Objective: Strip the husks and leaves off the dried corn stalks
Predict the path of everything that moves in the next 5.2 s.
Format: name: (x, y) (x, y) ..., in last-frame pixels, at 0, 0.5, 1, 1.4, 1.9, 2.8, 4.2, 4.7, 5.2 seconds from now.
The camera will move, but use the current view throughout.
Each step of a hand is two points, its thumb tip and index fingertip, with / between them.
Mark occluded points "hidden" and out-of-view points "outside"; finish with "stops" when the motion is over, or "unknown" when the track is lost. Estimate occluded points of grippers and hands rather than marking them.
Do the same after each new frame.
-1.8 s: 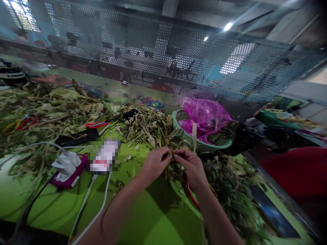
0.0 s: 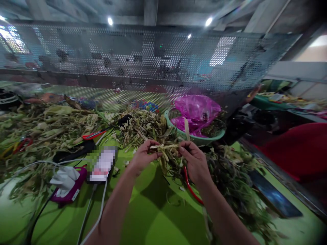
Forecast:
left hand: (163, 154)/(159, 147) (167, 156)/(164, 149) (166, 153)/(165, 150) (164, 152)/(164, 146) (166, 153)/(165, 147) (162, 149)/(164, 147) (161, 149)/(161, 149) (164, 149)/(164, 148) (169, 153)/(167, 151)
right hand: (179, 147)/(180, 146) (173, 151)/(173, 151) (175, 148)/(176, 148) (175, 149)/(176, 148) (171, 151)/(172, 150) (175, 148)/(177, 147) (167, 155)/(167, 154) (174, 149)/(175, 148) (169, 152)/(172, 150)

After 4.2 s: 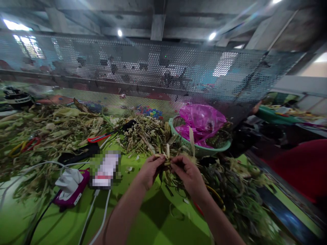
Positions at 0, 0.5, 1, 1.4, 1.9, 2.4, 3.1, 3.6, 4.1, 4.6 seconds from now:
left hand: (166, 157)/(165, 158) (170, 158)/(168, 156) (174, 162)/(172, 160) (173, 162)/(171, 161) (173, 163)/(171, 162) (173, 164)/(171, 163) (170, 164)/(171, 166) (173, 166)/(174, 168) (166, 157)/(163, 157) (168, 160)/(165, 160)
right hand: (172, 164)/(172, 163) (179, 158)/(180, 157) (175, 161)/(177, 159) (174, 162)/(174, 161) (175, 162)/(173, 162) (174, 163)/(175, 165) (173, 162)/(174, 162) (176, 162)/(176, 160) (167, 164)/(169, 166) (169, 167)/(169, 169)

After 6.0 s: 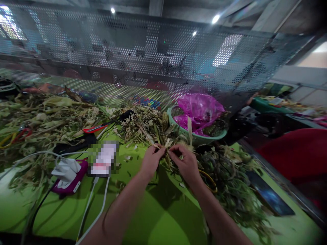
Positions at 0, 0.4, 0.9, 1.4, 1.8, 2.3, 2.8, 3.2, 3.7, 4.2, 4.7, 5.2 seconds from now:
dried corn stalk piece with pale husks: (167, 146) (168, 149) (168, 150) (156, 142) (149, 136) (153, 140) (178, 160) (174, 157) (172, 154) (174, 156) (178, 160) (176, 154)
thin green plant strip: hidden hidden hidden hidden hidden hidden (198, 161) (192, 153) (201, 151) hidden hidden hidden
left hand: (166, 148)/(165, 150) (168, 152)/(168, 152) (168, 152)/(168, 152) (161, 143)/(158, 142) (153, 137)/(149, 137) (158, 140)/(154, 139) (183, 162)/(181, 161) (179, 159)/(177, 158) (176, 155)/(172, 154) (179, 157)/(173, 156) (178, 162)/(177, 165) (176, 154)/(174, 155)
right hand: (169, 151)/(170, 153) (171, 150)/(172, 152) (173, 149)/(172, 150) (217, 148)/(215, 144) (230, 194)/(223, 191) (227, 181)/(224, 179) (201, 162)/(203, 163) (209, 147)/(209, 149) (221, 152)/(217, 148) (181, 166)/(180, 163) (186, 159)/(185, 162) (183, 158)/(180, 159)

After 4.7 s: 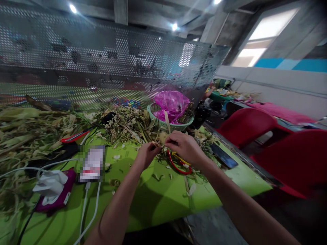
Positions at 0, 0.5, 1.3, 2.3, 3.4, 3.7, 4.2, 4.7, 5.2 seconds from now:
left hand: (161, 148)/(161, 151) (159, 141)/(158, 143) (164, 147)/(163, 146) (161, 152)/(161, 154) (160, 152)/(165, 143) (160, 153)/(167, 145) (159, 148)/(159, 150) (158, 148)/(158, 150) (160, 154)/(161, 151)
right hand: (166, 143)/(166, 145) (165, 144)/(163, 145) (165, 141)/(166, 144) (164, 148)/(163, 151) (165, 145)/(163, 145) (168, 148)/(167, 147) (166, 151)/(165, 153) (165, 151)/(164, 152) (162, 152)/(162, 153)

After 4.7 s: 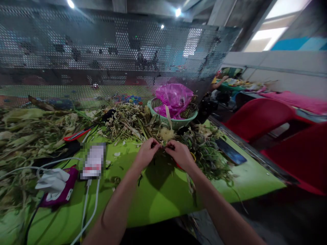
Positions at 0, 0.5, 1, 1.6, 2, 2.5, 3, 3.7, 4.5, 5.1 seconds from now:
left hand: (159, 144)/(159, 147) (161, 151)/(162, 148) (158, 150)/(161, 147) (157, 149)/(157, 146) (157, 149)/(158, 146) (157, 147)/(162, 144) (158, 146)/(162, 144) (155, 145)/(156, 144) stops
right hand: (166, 148)/(165, 149) (162, 149)/(162, 150) (166, 147)/(161, 145) (165, 149)/(162, 149) (165, 149)/(160, 144) (166, 146)/(162, 144) (166, 146)/(163, 144) (169, 145)/(167, 145) (163, 144)/(162, 148) (165, 146)/(164, 148)

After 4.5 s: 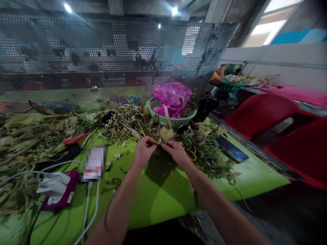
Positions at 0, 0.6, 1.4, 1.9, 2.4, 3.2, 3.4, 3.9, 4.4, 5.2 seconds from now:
left hand: (155, 145)/(155, 144) (154, 147)/(157, 145) (157, 150)/(160, 149) (154, 150)/(157, 147) (156, 151)/(160, 149) (157, 147)/(156, 146) stops

